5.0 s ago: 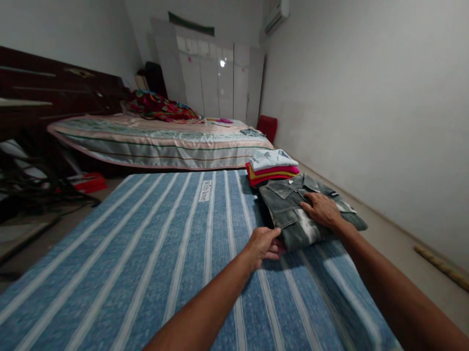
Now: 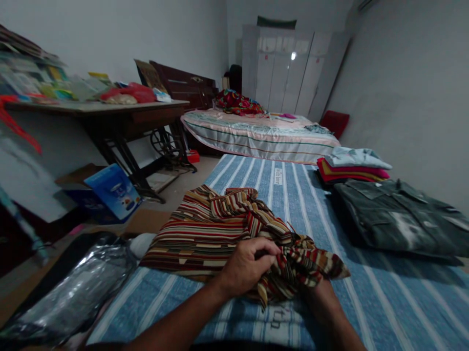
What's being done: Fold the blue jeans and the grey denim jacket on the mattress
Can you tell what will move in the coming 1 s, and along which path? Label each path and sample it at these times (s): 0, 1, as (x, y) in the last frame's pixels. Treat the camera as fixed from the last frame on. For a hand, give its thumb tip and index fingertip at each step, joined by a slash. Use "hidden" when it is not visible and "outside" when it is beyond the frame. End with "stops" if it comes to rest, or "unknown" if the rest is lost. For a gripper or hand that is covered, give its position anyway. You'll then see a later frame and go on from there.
red and brown striped shirt: (231, 239) (251, 230)
left hand: (273, 260)/(279, 259) (307, 270)/(306, 269)

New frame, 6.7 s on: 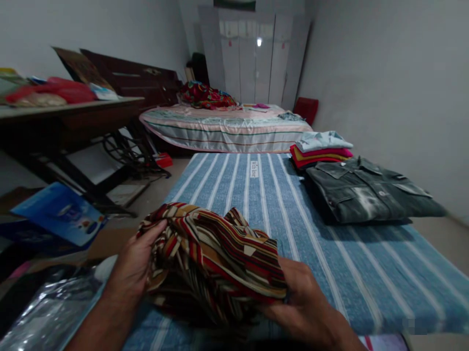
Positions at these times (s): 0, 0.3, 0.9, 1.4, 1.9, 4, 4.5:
red and brown striped shirt: (214, 261) (203, 275) (204, 285) (198, 283) (213, 301) hidden (233, 204)
right hand: (250, 306)/(238, 280) (238, 349)/(228, 307) (240, 321)/(251, 320) (265, 289)/(272, 307) outside unknown

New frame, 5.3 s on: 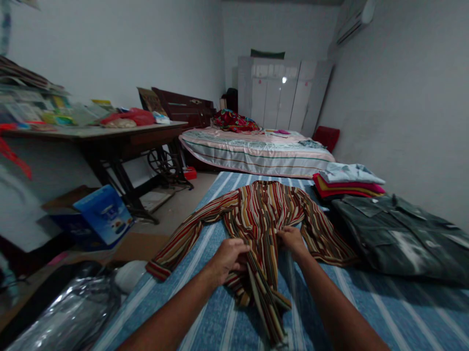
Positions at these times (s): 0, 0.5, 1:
red and brown striped shirt: (258, 226) (245, 232) (248, 224)
left hand: (253, 245)/(245, 250) (212, 234)/(211, 233) (197, 227)/(194, 223)
right hand: (274, 229)/(281, 234) (268, 242)/(269, 241) (282, 226)/(284, 229)

